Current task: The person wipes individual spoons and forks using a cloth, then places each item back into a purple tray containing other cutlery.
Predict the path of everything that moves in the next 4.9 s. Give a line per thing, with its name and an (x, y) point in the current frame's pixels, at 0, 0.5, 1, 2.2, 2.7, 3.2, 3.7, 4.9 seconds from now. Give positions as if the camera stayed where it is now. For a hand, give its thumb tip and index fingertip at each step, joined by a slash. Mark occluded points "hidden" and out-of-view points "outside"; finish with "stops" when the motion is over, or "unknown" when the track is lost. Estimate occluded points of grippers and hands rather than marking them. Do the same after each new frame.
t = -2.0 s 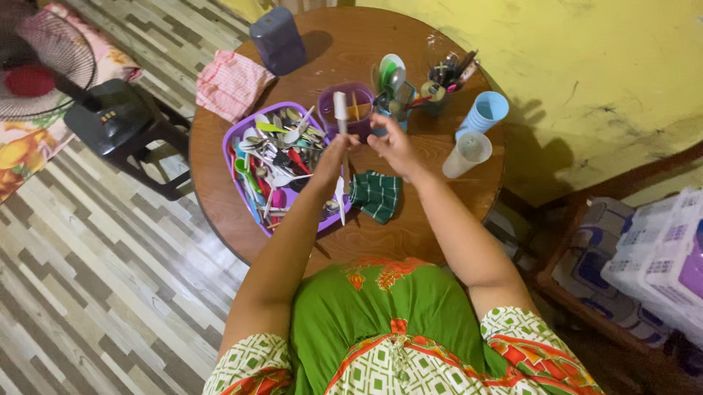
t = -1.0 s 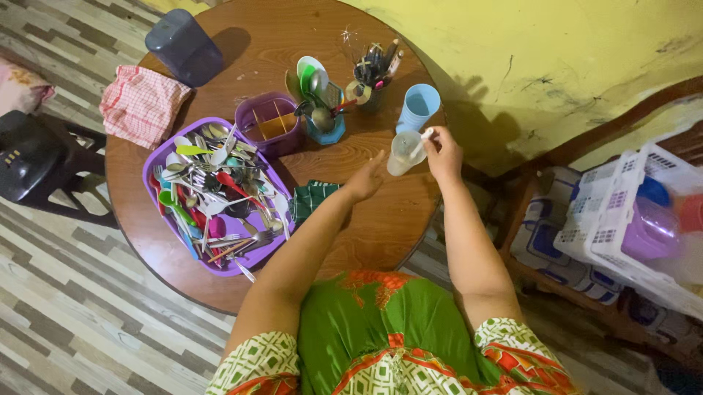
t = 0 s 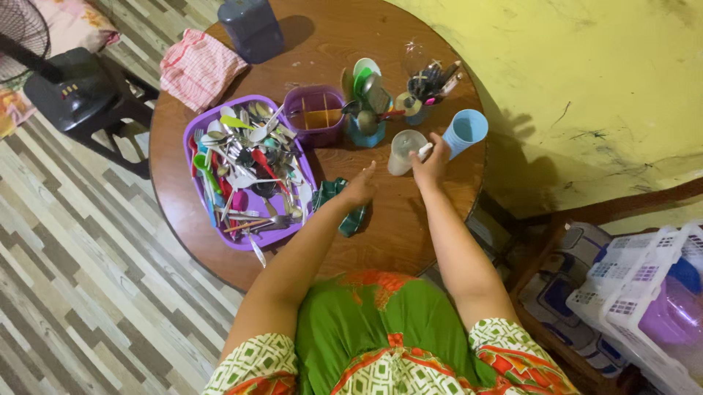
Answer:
green checked cloth: (341, 206) (341, 206) (341, 206) (341, 206) (341, 206) (341, 206) (334, 203) (342, 150)
white spatula: (423, 153) (409, 155) stops
dark-handled knife: hidden hidden hidden hidden hidden (280, 196) (288, 198) (301, 176)
left hand: (377, 187)/(373, 161) (289, 163)/(282, 138) (227, 194)/(223, 175) (222, 223)/(224, 220) (213, 190)/(208, 186) (293, 193)/(296, 196) (282, 196)/(290, 201) (293, 186)/(294, 182)
right hand: (410, 153)/(429, 136) (344, 160)/(345, 141) (291, 187)/(284, 172) (260, 233)/(261, 226) (283, 219)/(288, 211) (299, 206)/(305, 203) (335, 217)/(334, 199) (347, 151)/(343, 151)

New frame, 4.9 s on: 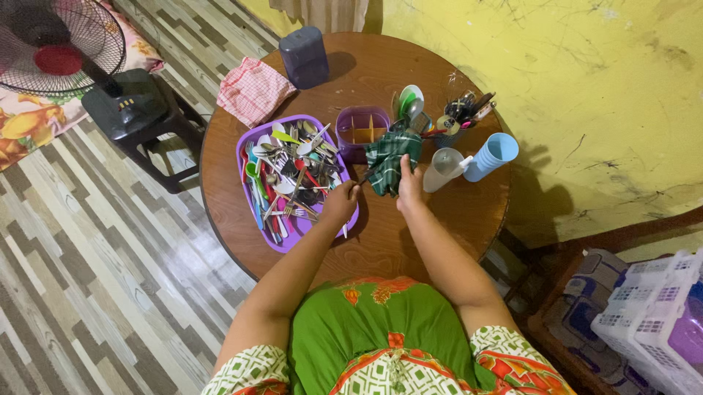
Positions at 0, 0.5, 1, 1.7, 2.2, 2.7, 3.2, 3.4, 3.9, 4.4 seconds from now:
green checked cloth: (391, 160) (383, 178) (375, 198) stops
dark-handled knife: (364, 179) (353, 173) (380, 152) (507, 115) (476, 100) hidden hidden hidden hidden hidden
left hand: (357, 187)/(355, 185) (344, 168)/(352, 173) (382, 168)/(392, 164) (440, 161)/(440, 142) (440, 160)/(436, 144) (414, 151)/(413, 135) (301, 192)/(300, 181) (283, 205)/(280, 194) (271, 191)/(268, 181) (283, 169)/(281, 157)
right hand: (407, 156)/(399, 158) (390, 167)/(388, 172) (390, 179)/(394, 173) (506, 117)/(515, 113) (476, 109)/(480, 104) (442, 96)/(445, 93) (335, 150)/(335, 146) (323, 171)/(322, 168) (315, 193)/(306, 185) (323, 188)/(316, 177)

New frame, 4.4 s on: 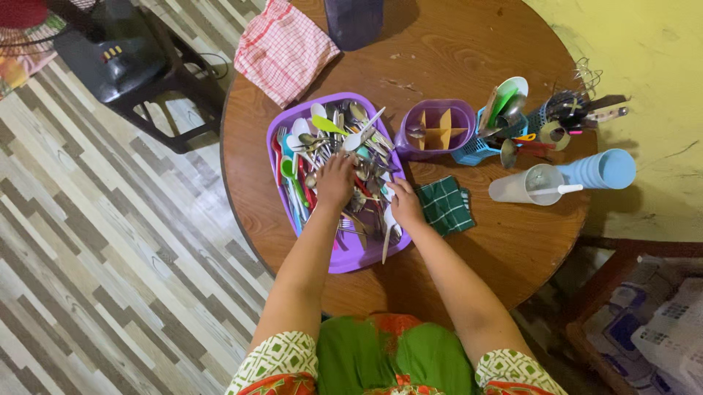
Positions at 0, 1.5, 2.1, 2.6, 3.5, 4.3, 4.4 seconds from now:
green checked cloth: (445, 206) (445, 206) (443, 200) (437, 196) (484, 177) (464, 192) (451, 198)
metal spoon: hidden (387, 186) (392, 209) (410, 218) (448, 214) (435, 203) (436, 203)
left hand: (352, 171)/(350, 156) (363, 212)/(367, 193) (384, 225)/(386, 226) (408, 223)/(412, 227) (449, 221)/(447, 226) (441, 219)/(442, 212) (448, 226)/(452, 213)
right hand: (394, 196)/(388, 183) (406, 192)/(408, 182) (429, 219)/(446, 193) (452, 212)/(447, 198) (490, 180)/(484, 172) (462, 202)/(461, 192) (446, 213)/(453, 201)

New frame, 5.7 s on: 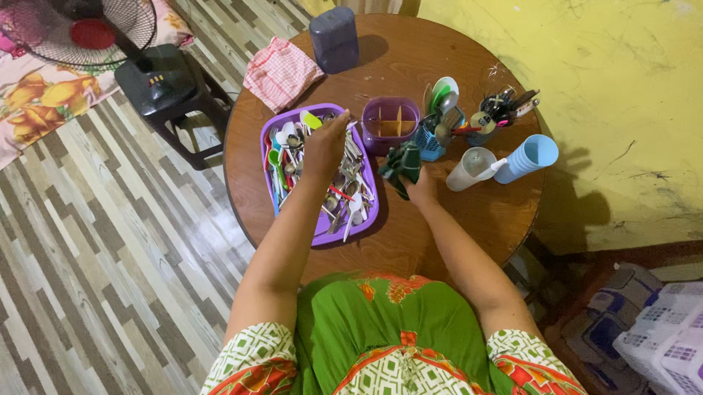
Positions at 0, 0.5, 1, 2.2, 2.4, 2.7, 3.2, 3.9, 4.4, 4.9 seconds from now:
green checked cloth: (401, 167) (403, 168) (402, 160) (395, 174) (396, 157) (403, 163) (406, 156) (417, 153) (374, 160) (377, 172)
metal spoon: (351, 124) (373, 115) hidden hidden hidden hidden hidden hidden hidden hidden
metal spoon: hidden hidden hidden (364, 157) (366, 178) (370, 177) (375, 176) (363, 136) hidden hidden
left hand: (344, 126)/(348, 113) (363, 113)/(367, 100) (349, 148)/(355, 140) (357, 180)/(354, 180) (369, 183)/(366, 184) (378, 189)/(378, 182) (372, 180)/(371, 186) (353, 170)/(359, 178) (368, 177)/(372, 187) (358, 186)/(363, 194)
right hand: (401, 177)/(415, 162) (403, 176)/(413, 170) (398, 168)/(423, 151) (409, 174)/(407, 169) (410, 162)/(404, 152) (404, 165)/(408, 156) (411, 157)/(414, 147) (431, 150)/(427, 143) (395, 160)/(387, 132) (381, 157)/(387, 142)

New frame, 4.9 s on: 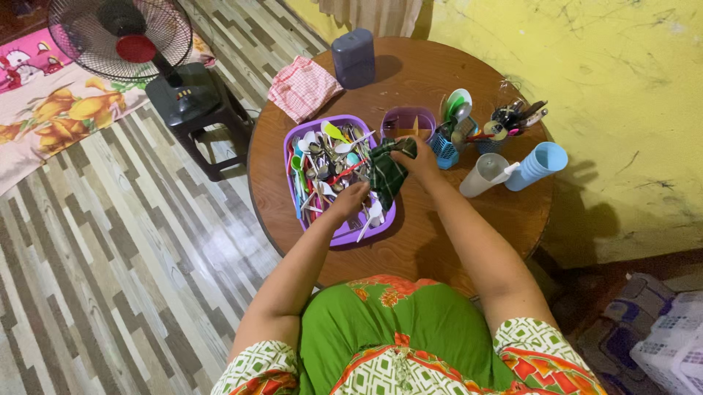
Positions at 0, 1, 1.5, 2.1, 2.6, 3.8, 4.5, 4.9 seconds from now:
green checked cloth: (388, 169) (363, 158) (358, 156) (341, 164) (369, 187) (381, 181) (385, 189) (395, 164)
metal spoon: hidden hidden hidden hidden (356, 160) (362, 126) (327, 97) hidden
left hand: (369, 183)/(373, 193) (351, 187)/(352, 190) (364, 189)/(365, 187) (349, 192)/(351, 195) (347, 173)/(340, 158) (362, 120)/(372, 125) (338, 108)/(337, 111) (380, 181)/(377, 186)
right hand: (393, 155)/(398, 141) (368, 145)/(373, 134) (357, 137)/(356, 128) (341, 146)/(340, 139) (359, 177)/(365, 150) (379, 180)/(383, 173) (383, 187)/(390, 181) (392, 167)/(401, 158)

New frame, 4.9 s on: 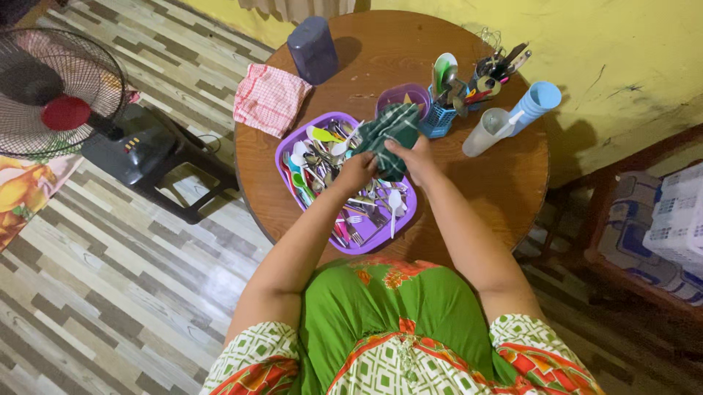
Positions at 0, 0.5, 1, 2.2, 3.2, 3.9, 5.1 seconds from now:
green checked cloth: (389, 138) (380, 145) (353, 164) (297, 162) (315, 156) (358, 186) (354, 198)
purple divided cutlery holder: (403, 108) (403, 108) (403, 108) (387, 92) (420, 142) stops
purple cutlery tray: (345, 183) (345, 183) (345, 183) (345, 183) (324, 156) (330, 164) (330, 164)
left hand: (377, 161)/(375, 167) (369, 159)/(373, 164) (362, 172)/(348, 159) (305, 170)/(293, 167) (320, 166)/(309, 163) (353, 195)/(344, 184) (330, 196)/(331, 187)
right hand: (388, 142)/(392, 131) (383, 146)/(382, 144) (377, 157)/(373, 155) (386, 126)/(388, 118) (388, 189)/(386, 190) (389, 161)/(391, 158) (378, 173)/(375, 164)

